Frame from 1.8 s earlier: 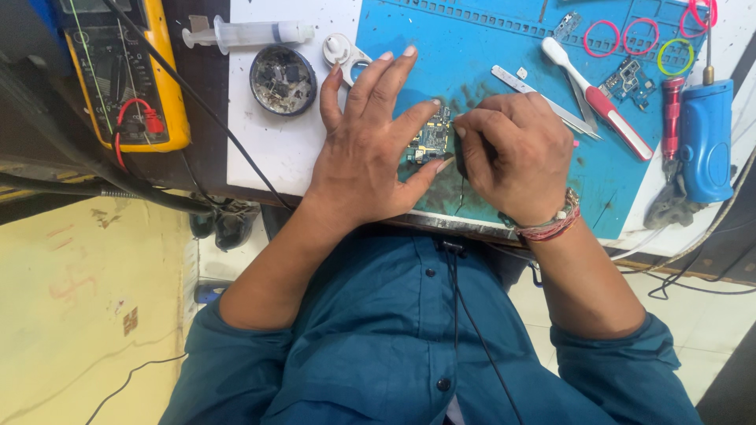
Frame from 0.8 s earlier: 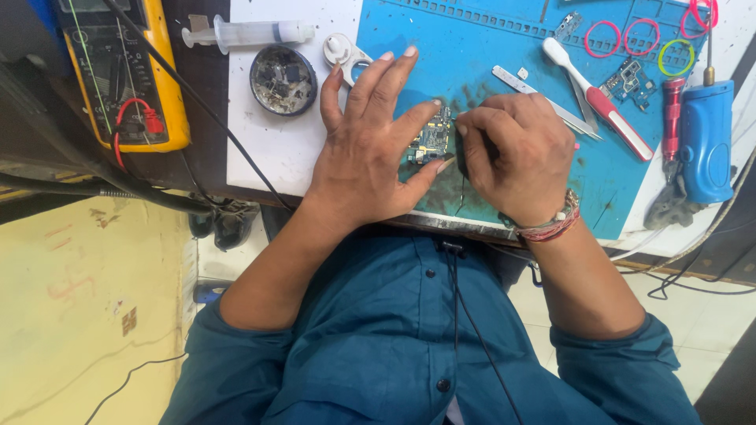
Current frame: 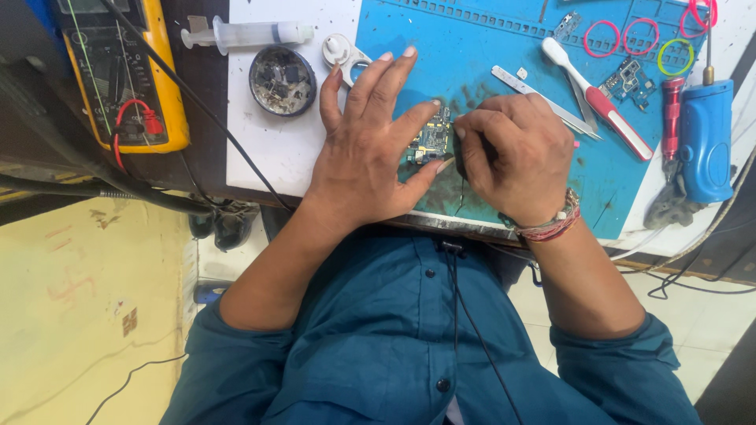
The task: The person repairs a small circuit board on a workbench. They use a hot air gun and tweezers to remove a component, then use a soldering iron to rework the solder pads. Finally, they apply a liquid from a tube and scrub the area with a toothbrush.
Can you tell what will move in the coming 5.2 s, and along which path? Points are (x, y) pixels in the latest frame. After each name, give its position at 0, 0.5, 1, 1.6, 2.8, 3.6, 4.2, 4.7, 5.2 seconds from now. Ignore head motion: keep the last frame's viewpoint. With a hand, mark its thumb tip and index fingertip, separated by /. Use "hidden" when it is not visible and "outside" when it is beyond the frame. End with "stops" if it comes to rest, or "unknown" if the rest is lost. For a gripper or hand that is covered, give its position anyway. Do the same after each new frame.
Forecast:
pink utility knife: (576, 144) (576, 145) (577, 146) (460, 123) (465, 121) (474, 139) (478, 150) (478, 119) (607, 133)
left hand: (441, 166)/(432, 109) (441, 167)/(432, 110) (440, 168)/(433, 109) (450, 201)/(442, 140) outside (426, 150)/(417, 108) (439, 153)/(423, 96) (439, 148)/(431, 90) (440, 146)/(433, 91)
right hand: (467, 127)/(466, 123) (466, 126)/(465, 123) (467, 127)/(465, 123) (467, 121)/(470, 116) (468, 117)/(472, 112) (472, 110)/(477, 105) (471, 114)/(478, 109) (473, 113)/(477, 108) (472, 118)/(470, 109)

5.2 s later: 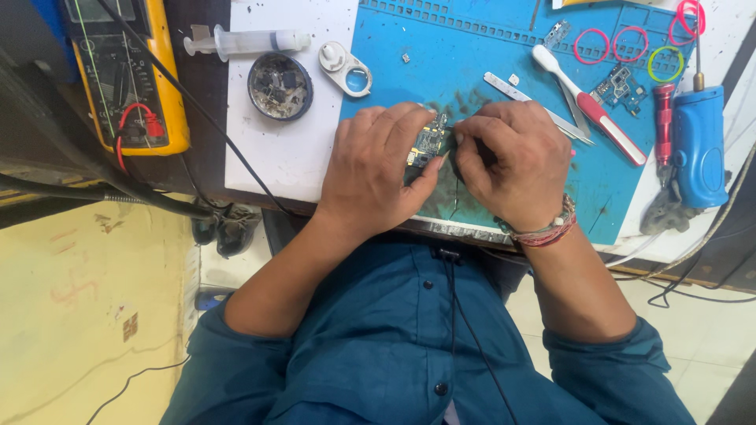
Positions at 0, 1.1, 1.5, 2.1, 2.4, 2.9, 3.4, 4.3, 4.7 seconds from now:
pink utility knife: (573, 152) (616, 146) (604, 73) (621, 108) stops
metal tweezers: (541, 107) (541, 107) (541, 107) (517, 96) (576, 118) (509, 181) (479, 222) (567, 222) (517, 250)
black and yellow hot air gun: (44, 109) (44, 109) (44, 109) (44, 109) (44, 109) (44, 109) (44, 109) (44, 109) outside
left hand: (435, 163)/(427, 112) (429, 169)/(436, 125) (424, 176)/(441, 126) (420, 176)/(435, 130) (420, 174)/(438, 128) (446, 203)/(443, 174) (414, 256)/(398, 246) (92, 185)/(41, 161) (4, 142)/outside
right hand: (466, 137)/(464, 129) (523, 104)/(520, 99) (549, 92)/(553, 90) (529, 104)/(532, 99) (584, 93)/(596, 88) (519, 185)/(522, 160) (467, 213)/(456, 204) (559, 209)/(586, 198) (497, 226)/(518, 219)

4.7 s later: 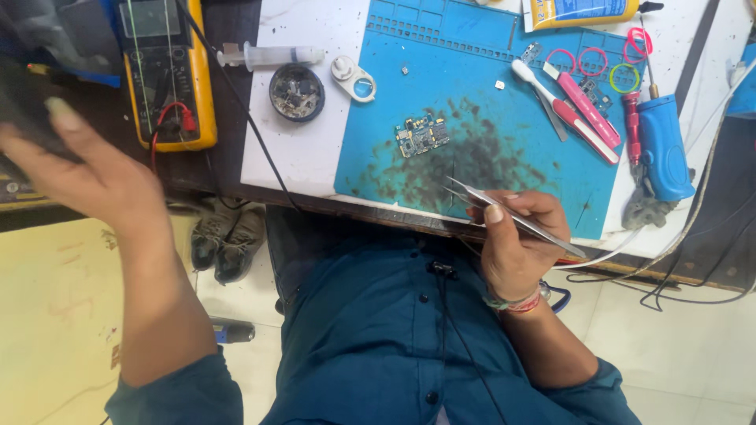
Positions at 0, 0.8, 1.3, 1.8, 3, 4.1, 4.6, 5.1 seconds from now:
metal tweezers: (516, 218) (476, 183) (499, 213) (517, 182) (499, 177) stops
black and yellow hot air gun: (30, 112) (467, 168) (339, 208) (336, 150) (388, 128) stops
left hand: (67, 122)/(19, 105) (423, 318)/(412, 295) (320, 241)/(309, 195) (373, 128)/(354, 141) (413, 96)/(405, 116) (412, 100)/(403, 120) (410, 100)/(400, 123) (405, 101)/(398, 122)
right hand: (495, 209)/(513, 201) (436, 180)/(447, 170) (467, 221)/(467, 201) (501, 166)/(494, 153) (473, 170)/(481, 165) stops

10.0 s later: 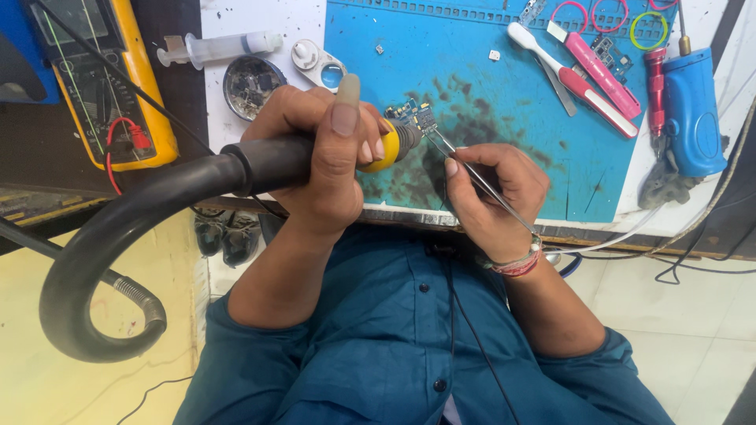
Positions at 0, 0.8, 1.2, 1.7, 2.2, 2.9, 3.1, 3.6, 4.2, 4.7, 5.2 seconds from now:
black and yellow hot air gun: (321, 156) (321, 160) (321, 160) (321, 162) (321, 162) (321, 162) (320, 163) (319, 166) (241, 235) (211, 267) (214, 264)
left hand: (343, 113)/(339, 135) (339, 118)/(339, 140) (339, 118)/(339, 140) (337, 119)/(337, 144) (337, 119)/(336, 144) (338, 119)/(337, 145) (336, 120)/(335, 145) (336, 121)/(336, 146) (218, 232)/(233, 241) (126, 282)/(175, 281) (135, 273)/(182, 281)

